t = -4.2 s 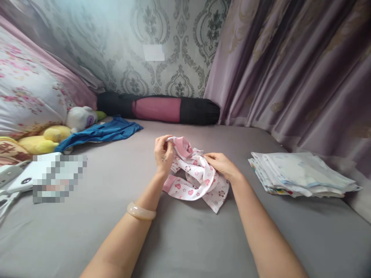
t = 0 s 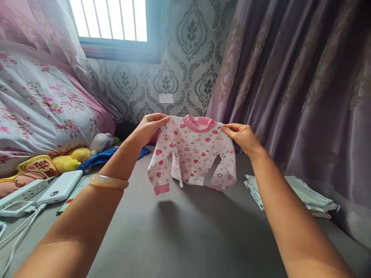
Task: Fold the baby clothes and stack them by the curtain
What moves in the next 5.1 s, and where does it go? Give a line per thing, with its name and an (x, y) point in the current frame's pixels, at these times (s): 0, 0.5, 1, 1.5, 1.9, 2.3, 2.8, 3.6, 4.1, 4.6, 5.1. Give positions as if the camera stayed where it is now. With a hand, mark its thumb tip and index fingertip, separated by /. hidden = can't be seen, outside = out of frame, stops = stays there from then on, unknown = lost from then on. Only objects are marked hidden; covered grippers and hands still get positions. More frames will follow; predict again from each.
pink and white patterned baby shirt: (194, 151) (192, 147) (188, 157) (187, 186) (187, 189) (184, 193) (185, 193) (187, 190) (184, 192) (181, 194) (179, 195)
left hand: (172, 118)/(170, 120) (165, 116)/(166, 117) (154, 115)/(155, 113) (169, 151)/(169, 152) (173, 160)/(172, 162) (171, 164)/(170, 165) (162, 173)/(159, 176) (164, 196)/(161, 187) (155, 205)/(155, 205) (151, 173)/(149, 177) (146, 165)/(145, 168)
right hand: (220, 127)/(219, 128) (226, 124)/(224, 122) (241, 123)/(240, 121) (211, 154)/(210, 155) (205, 164)/(205, 165) (202, 166)/(201, 167) (215, 181)/(216, 182) (211, 227)/(207, 222) (225, 218)/(215, 222) (182, 190)/(180, 185) (178, 173)/(176, 174)

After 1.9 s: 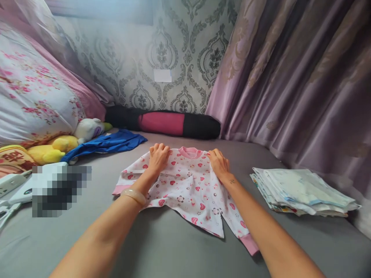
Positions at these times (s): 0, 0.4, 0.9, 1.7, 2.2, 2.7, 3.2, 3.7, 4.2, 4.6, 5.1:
pink and white patterned baby shirt: (187, 185) (184, 188) (185, 188) (186, 187) (182, 189) (179, 193) (177, 192) (177, 190) (178, 189) (185, 186) (185, 186)
left hand: (170, 151)/(170, 153) (169, 154)/(168, 156) (158, 166)/(155, 169) (158, 196)/(157, 183) (148, 207)/(148, 204) (144, 167)/(142, 171) (140, 156)/(139, 160) (160, 155)/(157, 156) (160, 151)/(160, 152) (142, 156)/(141, 153) (84, 187)/(75, 184)
right hand: (208, 156)/(207, 157) (203, 157)/(203, 158) (219, 174)/(220, 174) (214, 232)/(209, 225) (230, 222)/(218, 225) (181, 186)/(178, 179) (177, 165)/(175, 165) (181, 158)/(175, 153) (183, 153)/(179, 152) (164, 163)/(165, 157) (162, 164)/(164, 158)

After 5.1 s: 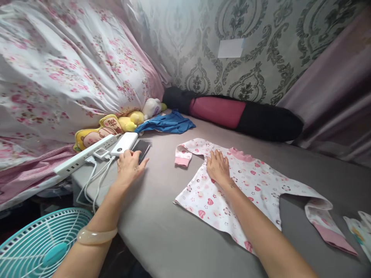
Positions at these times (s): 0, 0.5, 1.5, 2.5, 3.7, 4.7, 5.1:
pink and white patterned baby shirt: (235, 193) (235, 193) (232, 192) (233, 190) (230, 195) (225, 194) (222, 192)
left hand: (148, 159)/(142, 154) (157, 152)/(155, 151) (181, 139)/(184, 137) (175, 134)/(174, 126) (236, 160)/(238, 159) (242, 165)/(235, 153) (241, 165)/(235, 153)
right hand: (209, 158)/(212, 151) (209, 158)/(212, 151) (208, 156)/(212, 149) (208, 155)/(211, 148) (256, 162)/(253, 159) (318, 180)/(307, 177) unknown

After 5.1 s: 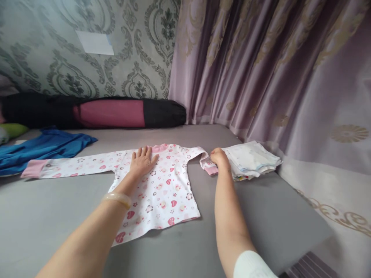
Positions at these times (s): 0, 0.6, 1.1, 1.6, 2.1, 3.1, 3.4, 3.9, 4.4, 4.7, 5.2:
left hand: (157, 156)/(150, 148) (157, 156)/(151, 148) (161, 156)/(163, 149) (187, 158)/(189, 153) (196, 160)/(189, 149) (185, 153)/(183, 147) (160, 151)/(160, 150) (140, 153)/(141, 156) (142, 152)/(143, 149) (147, 155)/(147, 154) (141, 154)/(138, 149)

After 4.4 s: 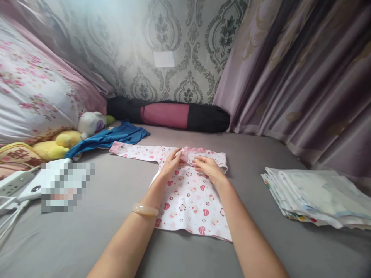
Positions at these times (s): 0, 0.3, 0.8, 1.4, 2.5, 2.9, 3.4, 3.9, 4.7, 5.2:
left hand: (183, 152)/(183, 149) (187, 157)/(186, 155) (182, 154)/(179, 149) (175, 154)/(173, 149) (174, 157)/(174, 153) (175, 157)/(175, 153) (176, 158)/(177, 155) (178, 158)/(179, 153) (182, 161)/(182, 158) (179, 160)/(181, 155)
right hand: (194, 160)/(195, 158) (218, 150)/(220, 149) (227, 152)/(229, 151) (219, 156)/(216, 152) (198, 164)/(202, 157) (203, 162)/(209, 156) (210, 161)/(215, 155) (202, 154)/(211, 152) (196, 153)/(209, 150) (189, 155)/(197, 150)

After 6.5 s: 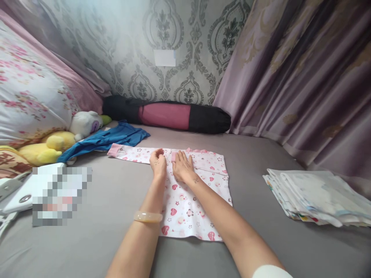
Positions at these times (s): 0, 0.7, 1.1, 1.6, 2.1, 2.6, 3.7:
left hand: (163, 156)/(162, 150) (152, 156)/(149, 151) (138, 156)/(134, 153) (124, 159)/(119, 157) (123, 149)/(124, 149) (121, 148)/(121, 148) unknown
right hand: (173, 162)/(176, 153) (168, 162)/(173, 153) (154, 162)/(150, 160) (140, 168)/(135, 164) (147, 164)/(139, 157) (165, 159)/(166, 152) (186, 148)/(183, 146)

